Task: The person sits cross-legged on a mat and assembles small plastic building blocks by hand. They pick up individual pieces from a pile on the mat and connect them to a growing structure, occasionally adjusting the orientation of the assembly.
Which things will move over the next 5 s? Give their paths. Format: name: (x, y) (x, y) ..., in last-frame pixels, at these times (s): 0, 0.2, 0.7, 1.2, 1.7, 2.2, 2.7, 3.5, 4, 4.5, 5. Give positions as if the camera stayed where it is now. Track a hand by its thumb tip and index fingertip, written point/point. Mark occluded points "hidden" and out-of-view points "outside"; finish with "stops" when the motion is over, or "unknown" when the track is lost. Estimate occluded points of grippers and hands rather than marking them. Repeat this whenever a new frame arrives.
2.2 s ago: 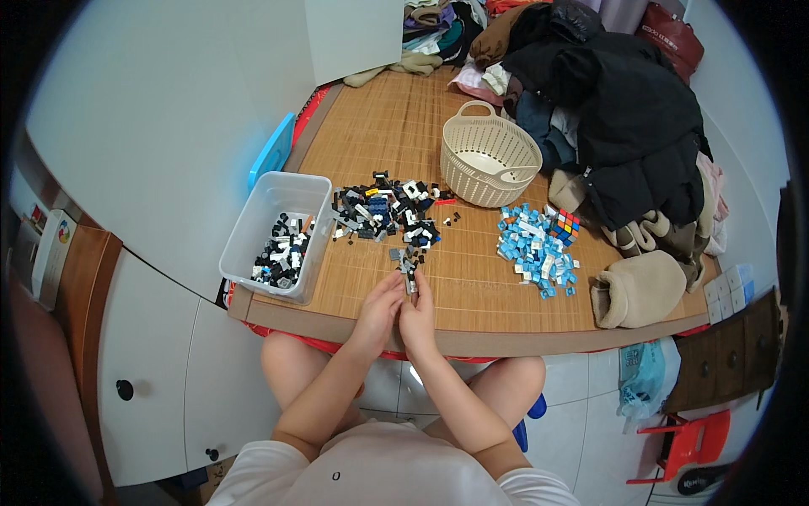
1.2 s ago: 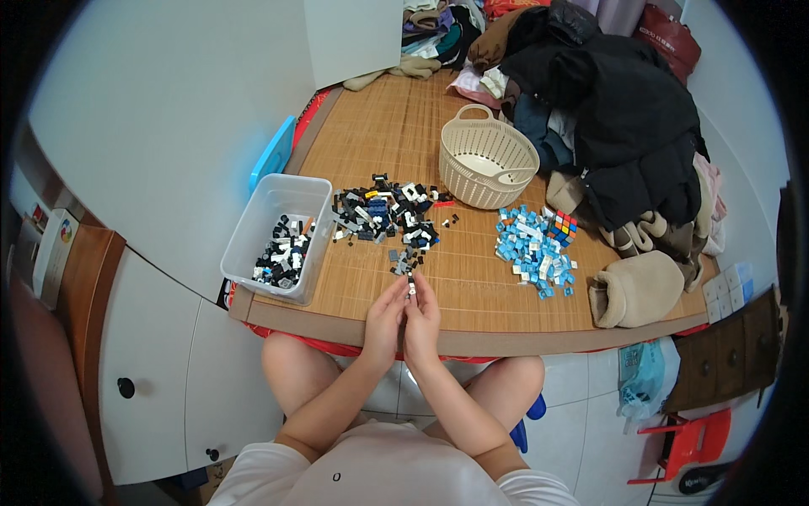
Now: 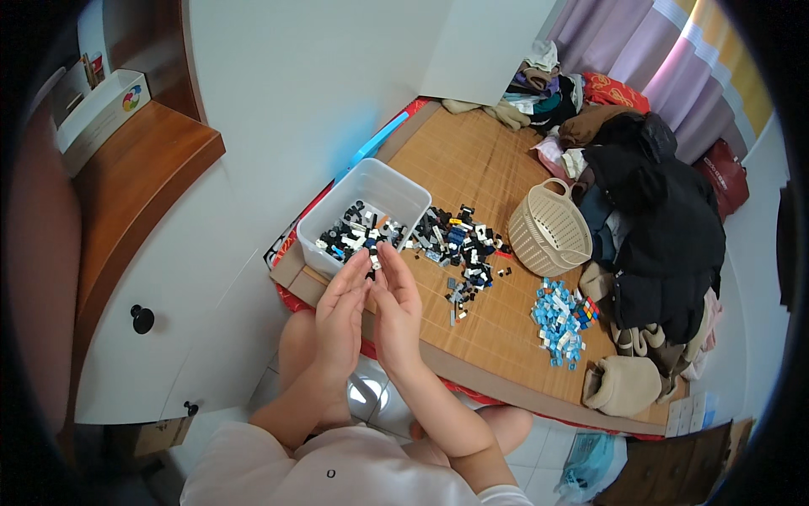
left hand: (358, 288)/(361, 255) (352, 287)/(353, 253) (388, 304)/(393, 273) (438, 302)/(439, 282) (449, 319)/(452, 302) (439, 322)/(441, 304) (454, 319)/(454, 305) (449, 316)/(451, 301) (458, 313)/(459, 299) (460, 320)/(459, 303) (451, 323)/(457, 296)
right hand: (377, 286)/(386, 247) (371, 285)/(382, 245) (436, 313)/(445, 287) (450, 335)/(466, 315) (445, 325)/(459, 306) (457, 320)/(469, 301) (446, 320)/(459, 298) (451, 323)/(465, 299) (456, 316)/(462, 299) (455, 326)/(466, 304) (454, 330)/(468, 299)

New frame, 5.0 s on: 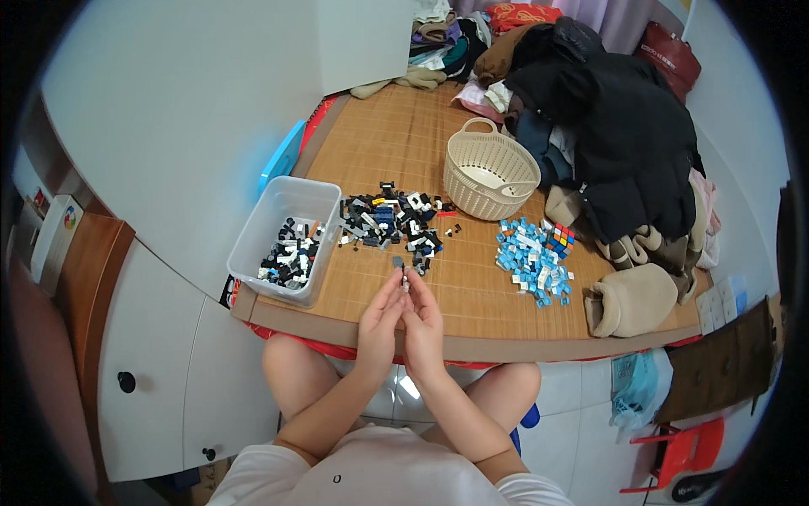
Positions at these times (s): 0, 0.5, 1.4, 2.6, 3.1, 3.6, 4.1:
bunch of black, white and gray blocks: (406, 281) (325, 267) hidden hidden hidden hidden hidden
left hand: (397, 302)/(398, 274) (325, 296)/(320, 264) (291, 296)/(284, 261) (396, 296)/(395, 272) (391, 300)/(399, 282) (399, 302)/(398, 278) (398, 296)/(398, 281)
right hand: (404, 308)/(410, 273) (333, 297)/(334, 259) (305, 291)/(307, 251) (417, 301)/(429, 276) (411, 309)/(423, 281) stops

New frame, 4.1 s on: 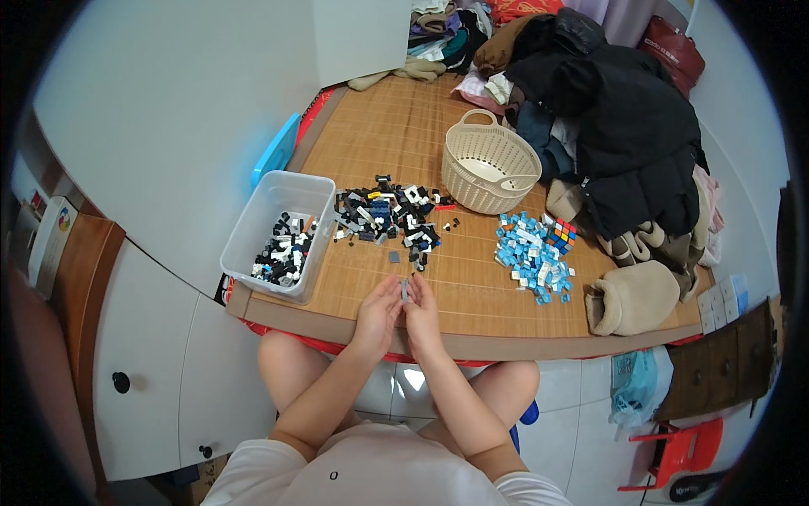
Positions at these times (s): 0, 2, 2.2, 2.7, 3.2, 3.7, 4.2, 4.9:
bunch of light gray and black blocks: hidden hidden hidden (417, 263) (418, 267) (404, 296) stops
bunch of dark gray blocks: hidden hidden hidden hidden (416, 257) (405, 274) stops
left hand: (393, 292)/(394, 276) (282, 286)/(277, 252) (316, 290)/(315, 256) (382, 274)/(383, 252) (400, 271)/(406, 248) (387, 290)/(396, 267) (394, 307)/(392, 285) (404, 305)/(404, 283)
right hand: (405, 301)/(416, 273) (320, 281)/(318, 248) (352, 289)/(355, 259) (427, 308)/(441, 283) (422, 281)/(426, 259) (421, 298)/(420, 274) (407, 316)/(417, 284) (406, 310)/(415, 280)

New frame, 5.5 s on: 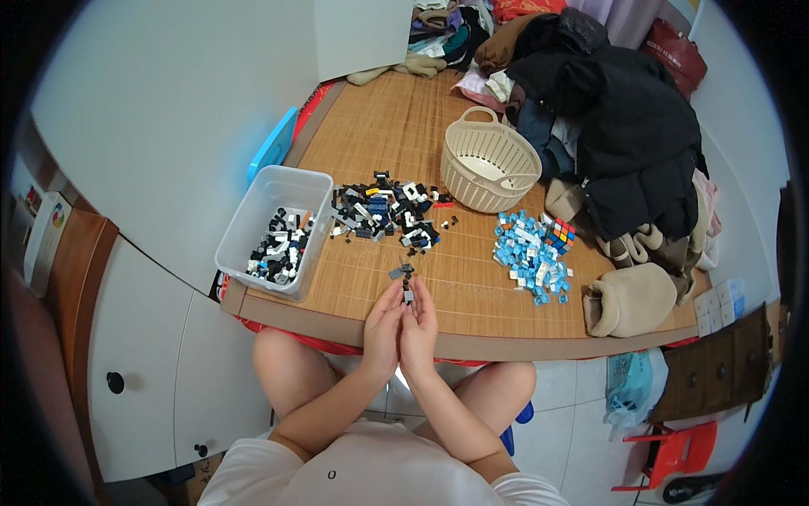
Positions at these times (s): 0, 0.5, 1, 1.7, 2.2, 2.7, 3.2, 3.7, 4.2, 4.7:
bunch of light gray and black blocks: (408, 293) (365, 277) (271, 257) hidden hidden hidden hidden hidden hidden hidden
bunch of dark gray blocks: (401, 271) (401, 271) (401, 271) (401, 271) (401, 271) (407, 273) (409, 273) (409, 275) (410, 274) (376, 270)
left hand: (400, 305)/(400, 283) (354, 296)/(354, 267) (263, 283)/(260, 250) (321, 290)/(319, 257) (381, 284)/(380, 262) (395, 288)/(401, 266) (398, 291)/(402, 268) (401, 287)/(401, 268) (399, 289)/(401, 266) (372, 293)/(370, 261)
right hand: (407, 310)/(417, 280) (372, 297)/(380, 258) (288, 283)/(286, 235) (359, 291)/(364, 252) (420, 297)/(432, 269) (404, 293)/(415, 263) (402, 294)/(415, 265) (403, 291)/(414, 265) (408, 291)/(414, 264) (383, 290)/(389, 254)

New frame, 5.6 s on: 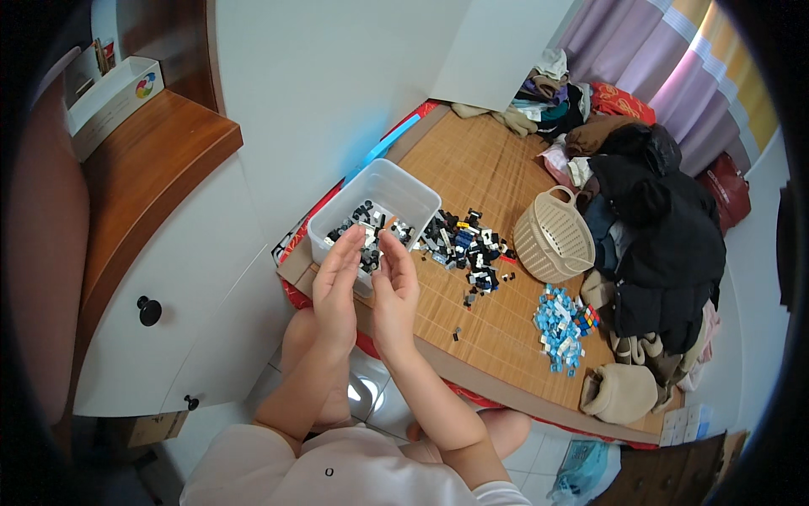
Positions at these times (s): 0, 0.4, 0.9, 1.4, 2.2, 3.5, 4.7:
bunch of navy and gray blocks: hidden hidden hidden (465, 299) (451, 333) stops
small heap of black and white blocks: hidden hidden (482, 278) (478, 276) (464, 317) stops
left hand: (353, 264)/(355, 229) (401, 289)/(409, 258) (443, 304)/(447, 283) (455, 286)/(463, 266) (436, 320)/(448, 304) (443, 337)/(448, 320) (449, 336)/(453, 321)
right hand: (378, 273)/(387, 235) (419, 300)/(430, 270) (479, 322)/(493, 304) (493, 272)/(503, 266) (471, 332)/(476, 310) (444, 348)/(464, 328) (452, 346)/(468, 326)

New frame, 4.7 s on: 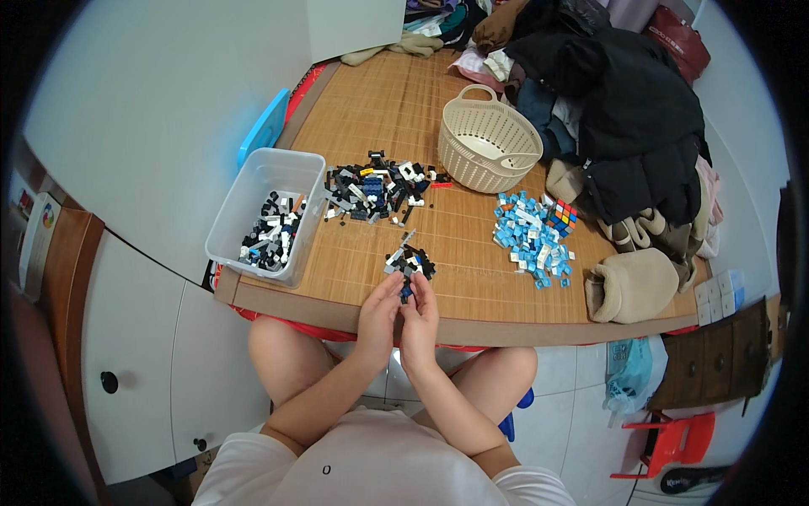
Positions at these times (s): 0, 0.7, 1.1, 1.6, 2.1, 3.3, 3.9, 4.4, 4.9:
bunch of navy and gray blocks: (406, 288) (395, 283) (307, 255) (268, 259) hidden hidden hidden hidden hidden
few small gray and black blocks: hidden hidden (390, 291) (390, 291) hidden (408, 286) (404, 282) (404, 280) (395, 274)
left hand: (396, 294)/(399, 275) (382, 294)/(385, 272) (291, 278)/(293, 246) (251, 274)/(249, 243) (340, 290)/(341, 259) (401, 295)/(404, 274) (397, 291)/(397, 271) (402, 286)/(404, 267) (391, 291)/(392, 267)
right hand: (406, 302)/(418, 274) (397, 302)/(413, 265) (316, 281)/(321, 232) (277, 274)/(278, 227) (375, 294)/(381, 258) (403, 303)/(414, 273) (402, 303)/(415, 270) (401, 302)/(412, 268) (397, 299)/(409, 265)

